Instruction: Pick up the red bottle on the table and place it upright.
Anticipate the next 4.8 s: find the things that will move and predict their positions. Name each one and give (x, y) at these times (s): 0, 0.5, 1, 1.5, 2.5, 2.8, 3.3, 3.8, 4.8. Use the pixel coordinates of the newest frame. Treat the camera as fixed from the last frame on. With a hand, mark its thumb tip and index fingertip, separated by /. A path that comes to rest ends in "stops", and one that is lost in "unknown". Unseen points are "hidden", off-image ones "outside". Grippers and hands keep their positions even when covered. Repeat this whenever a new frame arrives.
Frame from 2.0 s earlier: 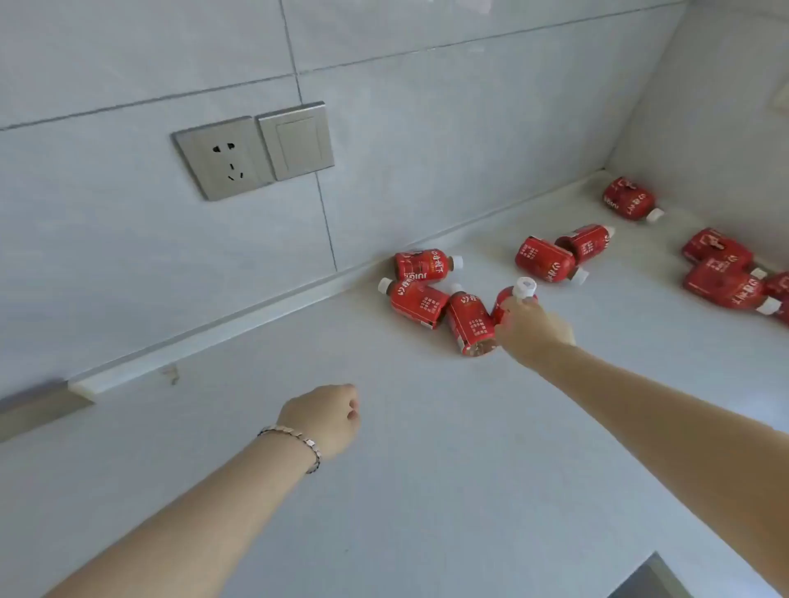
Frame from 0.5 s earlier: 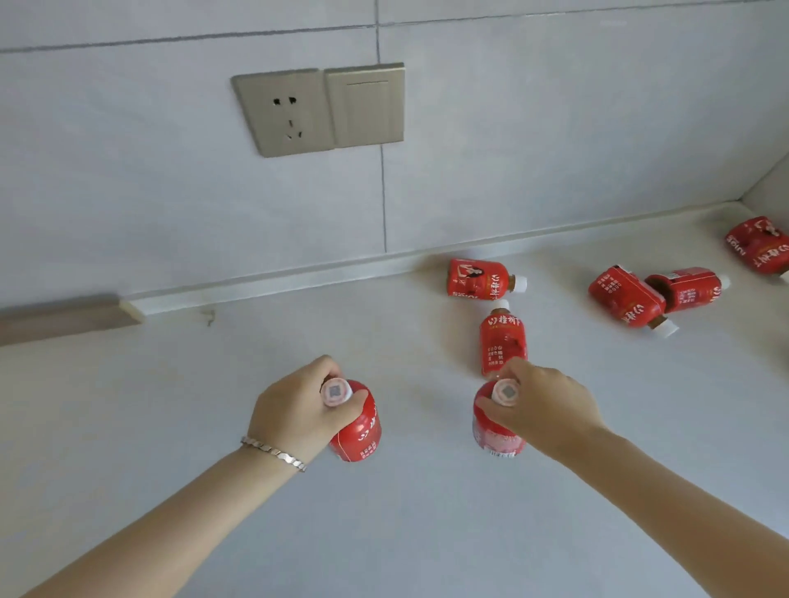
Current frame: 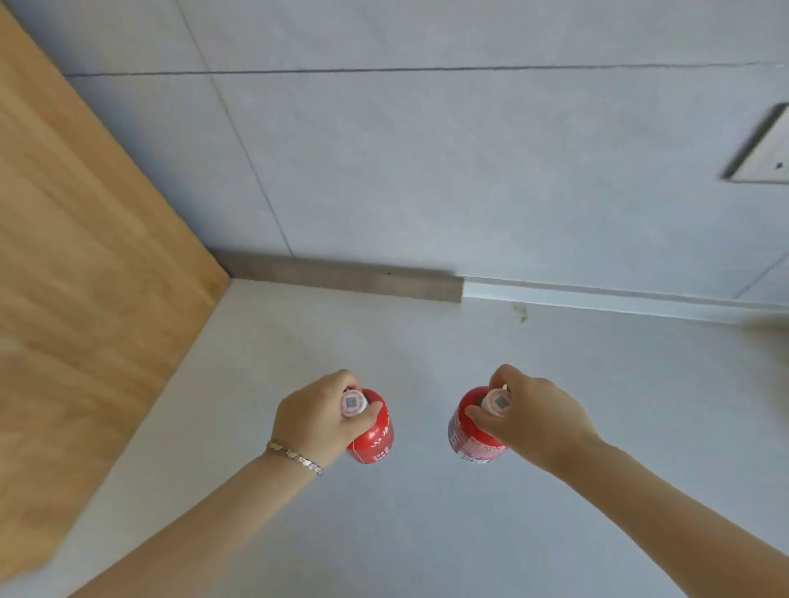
red bottle with white cap: (476, 427) (274, 334) (270, 324) stops
red bottle with white cap: (369, 427) (206, 358) (198, 358) stops
red bottle with white cap: (755, 417) (755, 417) (755, 417) (755, 417) (596, 391) (634, 413) (658, 412) (638, 453) (210, 415)
red bottle with white cap: outside outside outside outside outside outside outside outside (256, 386)
left hand: (385, 400)/(359, 399) (205, 337)/(181, 342) (247, 370)/(245, 351) (534, 375)/(535, 384) outside/(762, 329) outside outside/(788, 368) (771, 486)/(731, 459) (205, 393)/(191, 385)
right hand: (469, 400)/(489, 392) (260, 311)/(281, 309) (309, 369)/(323, 363) (731, 467)/(732, 466) outside outside outside outside (256, 377)/(275, 352)

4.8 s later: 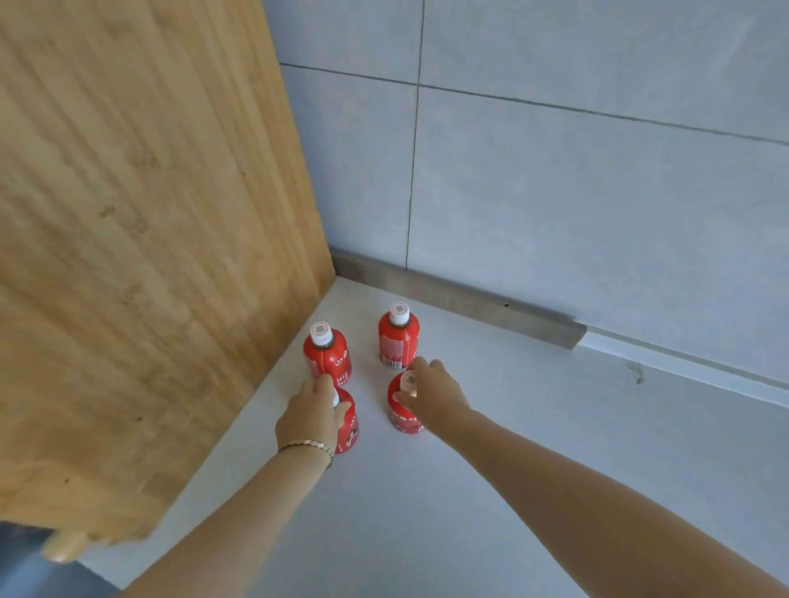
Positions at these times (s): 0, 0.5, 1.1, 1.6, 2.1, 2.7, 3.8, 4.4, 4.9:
red bottle with white cap: (344, 419) (318, 413) stops
red bottle with white cap: outside outside outside outside outside outside outside (698, 559) (469, 404)
red bottle with white cap: outside outside outside outside outside outside outside (485, 537) (378, 450)
left hand: (344, 396)/(327, 384) (535, 453)/(531, 455) outside outside outside outside outside (489, 514)/(472, 509) (386, 438)/(366, 418)
right hand: (397, 391)/(411, 368) (603, 503)/(596, 488) outside outside outside outside outside (715, 556)/(698, 516) (471, 390)/(473, 371)

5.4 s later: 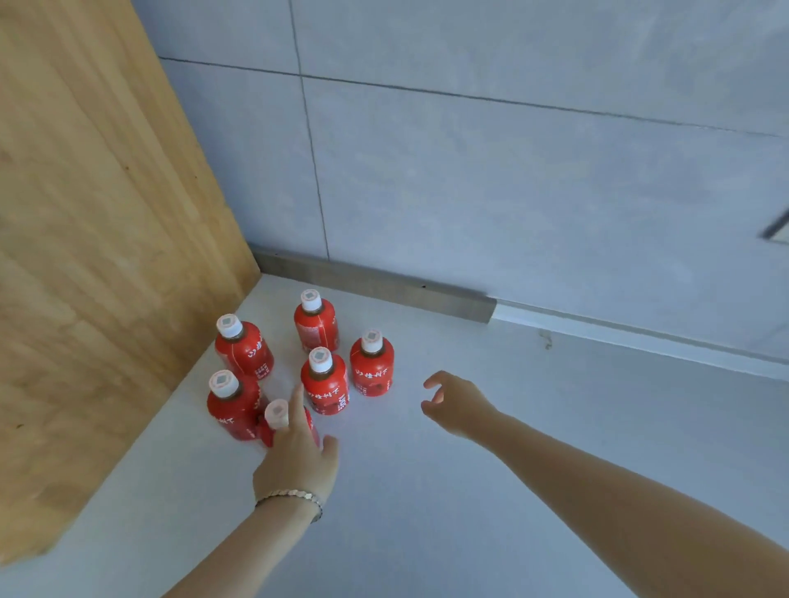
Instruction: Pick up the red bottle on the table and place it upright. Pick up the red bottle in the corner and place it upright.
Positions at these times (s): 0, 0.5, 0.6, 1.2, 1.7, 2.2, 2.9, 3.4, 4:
left hand: (324, 431)/(298, 380) (695, 495)/(696, 505) outside outside outside outside outside outside outside
right hand: (425, 400)/(425, 383) outside outside outside outside unknown

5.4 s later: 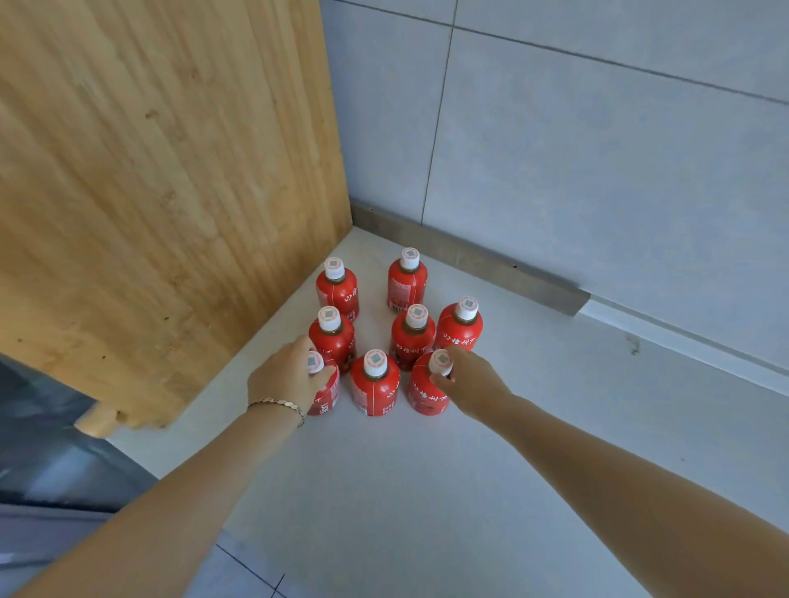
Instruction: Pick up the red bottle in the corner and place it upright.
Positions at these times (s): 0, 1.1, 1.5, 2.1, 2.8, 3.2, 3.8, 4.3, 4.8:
left hand: (336, 363)/(312, 349) outside outside outside outside outside outside outside outside
right hand: (434, 371)/(439, 355) outside outside outside outside outside outside outside outside

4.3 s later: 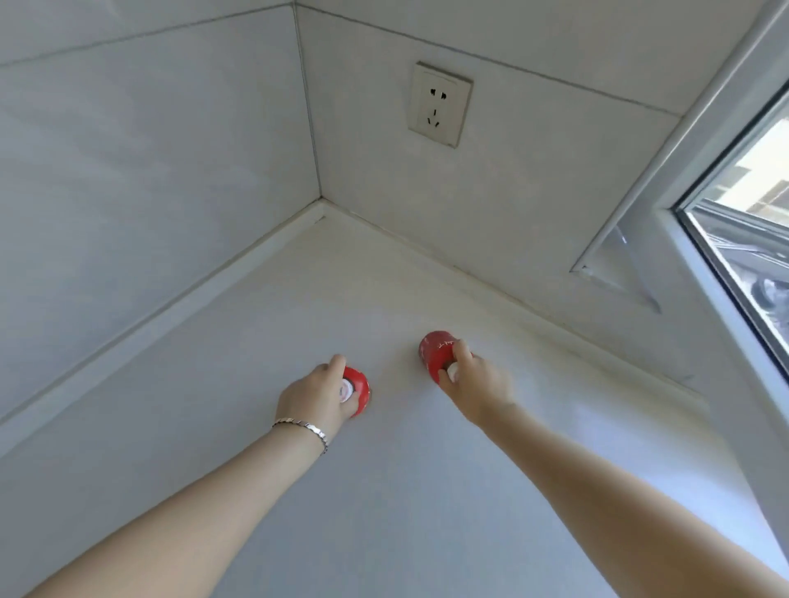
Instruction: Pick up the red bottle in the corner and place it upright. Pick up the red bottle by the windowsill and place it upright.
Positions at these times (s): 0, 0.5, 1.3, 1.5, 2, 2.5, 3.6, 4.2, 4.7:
red bottle with white cap: (353, 391) outside hidden hidden hidden hidden hidden hidden hidden
red bottle with white cap: (439, 356) outside hidden hidden hidden hidden hidden hidden hidden
left hand: (358, 383)/(340, 368) outside unknown
right hand: (440, 364)/(454, 349) outside/(129, 579) unknown

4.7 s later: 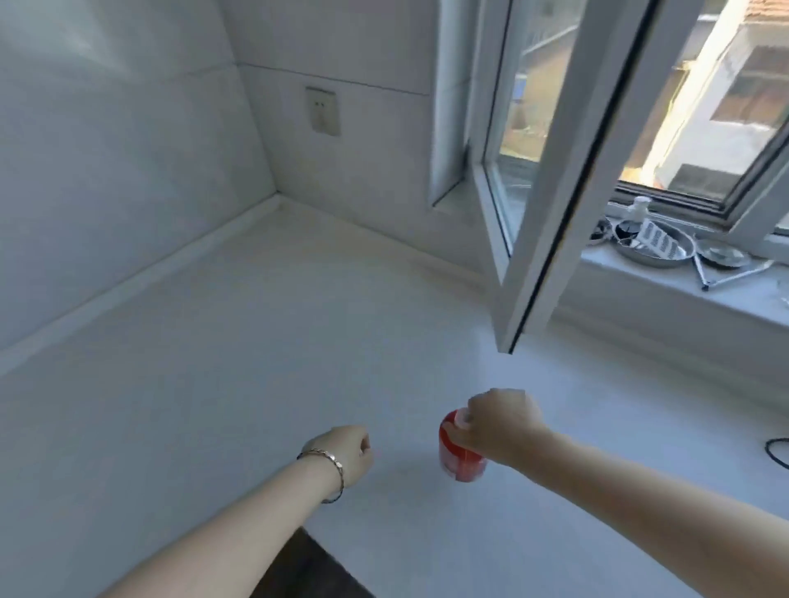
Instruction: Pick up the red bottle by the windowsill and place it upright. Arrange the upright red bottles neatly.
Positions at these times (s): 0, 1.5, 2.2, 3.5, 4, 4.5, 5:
red bottle with white cap: (461, 446) outside stops
right hand: (451, 412)/(485, 430) outside unknown

